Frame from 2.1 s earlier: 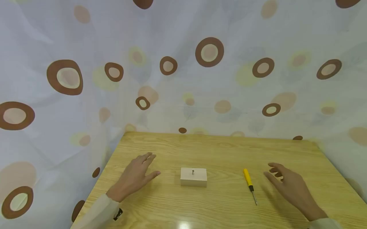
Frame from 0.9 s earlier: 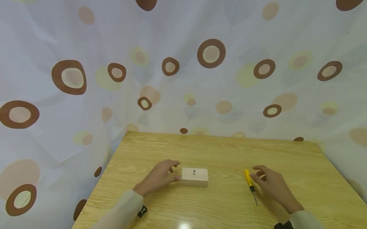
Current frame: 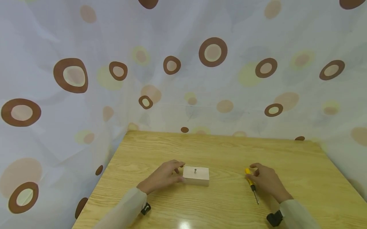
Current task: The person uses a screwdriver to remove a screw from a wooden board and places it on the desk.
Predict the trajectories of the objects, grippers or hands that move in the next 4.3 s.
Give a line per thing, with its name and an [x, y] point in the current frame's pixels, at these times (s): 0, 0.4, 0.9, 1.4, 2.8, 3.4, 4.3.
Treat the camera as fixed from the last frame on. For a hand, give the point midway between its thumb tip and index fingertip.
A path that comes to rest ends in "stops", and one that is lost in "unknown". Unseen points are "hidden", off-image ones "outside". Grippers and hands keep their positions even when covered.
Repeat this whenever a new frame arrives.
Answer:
yellow-handled screwdriver: [251, 183] [251, 183] [252, 182] [249, 177] [232, 163] [220, 160] [206, 156]
right hand: [249, 169] [247, 170] [248, 169] [245, 163] [230, 149] [220, 146] [209, 143]

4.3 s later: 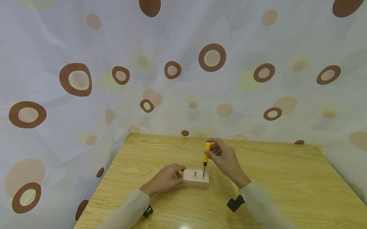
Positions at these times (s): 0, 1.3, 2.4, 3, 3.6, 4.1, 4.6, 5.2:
yellow-handled screwdriver: [206, 158] [198, 159] stops
right hand: [208, 146] [199, 148] [199, 150] [200, 153] [199, 151] [199, 152] [201, 149] [200, 152]

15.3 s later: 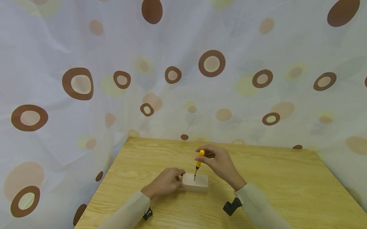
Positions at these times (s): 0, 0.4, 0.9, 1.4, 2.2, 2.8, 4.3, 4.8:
yellow-handled screwdriver: [198, 164] [198, 163] [197, 163] [198, 163] [199, 162] [201, 162] [219, 164] [225, 168]
right hand: [199, 153] [200, 153] [199, 152] [200, 151] [202, 149] [200, 150] [217, 148] [224, 150]

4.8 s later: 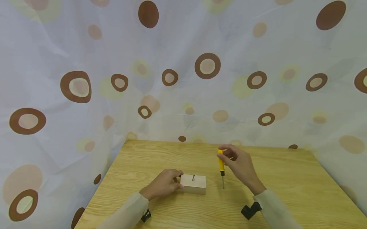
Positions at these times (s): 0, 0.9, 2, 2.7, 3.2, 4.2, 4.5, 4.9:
yellow-handled screwdriver: [222, 167] [237, 177] [247, 188] [248, 191] [248, 193] stops
left hand: [189, 179] [189, 178] [189, 178] [189, 179] [189, 178] [196, 172] [199, 173] [200, 174]
right hand: [221, 150] [235, 159] [243, 168] [245, 172] [244, 175] [244, 177] stops

